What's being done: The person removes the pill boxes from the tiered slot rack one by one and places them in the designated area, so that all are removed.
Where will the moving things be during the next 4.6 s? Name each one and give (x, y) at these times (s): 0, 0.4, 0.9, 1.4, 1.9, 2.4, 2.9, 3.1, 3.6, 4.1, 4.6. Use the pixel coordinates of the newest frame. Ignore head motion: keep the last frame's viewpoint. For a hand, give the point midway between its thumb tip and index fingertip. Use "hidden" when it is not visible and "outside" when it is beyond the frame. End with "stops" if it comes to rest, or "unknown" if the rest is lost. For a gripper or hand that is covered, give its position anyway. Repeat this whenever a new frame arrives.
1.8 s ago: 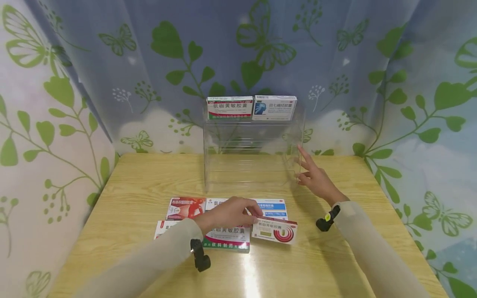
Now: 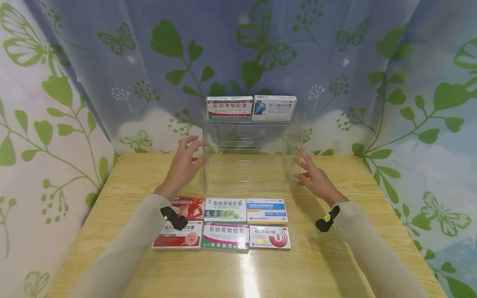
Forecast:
white pill box with blue figure: (274, 108) (274, 108) (274, 108) (274, 108) (274, 108) (280, 96) (300, 110) (310, 137) (316, 189) (310, 210) (306, 209)
right hand: (295, 161) (295, 161) (305, 129) (297, 104) (287, 101) (294, 92) (316, 106) (324, 130) (325, 177) (316, 197) (312, 197)

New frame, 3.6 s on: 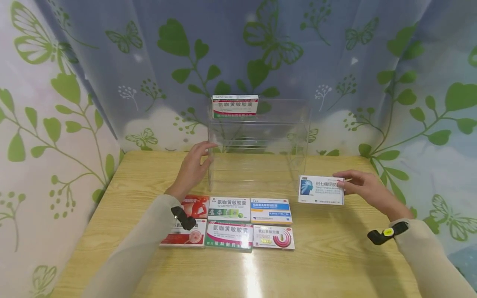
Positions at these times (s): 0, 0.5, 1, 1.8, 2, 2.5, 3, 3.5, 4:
white pill box with blue figure: (321, 190) (315, 211) (311, 210) stops
white, magenta and green pill box: (235, 106) (235, 106) (235, 106) (235, 106) (235, 106) (235, 106) (235, 106) (235, 110) (247, 95)
right hand: (331, 179) (321, 198) (317, 198) (325, 172) (328, 152) (299, 116) (265, 105) (253, 105) (267, 93)

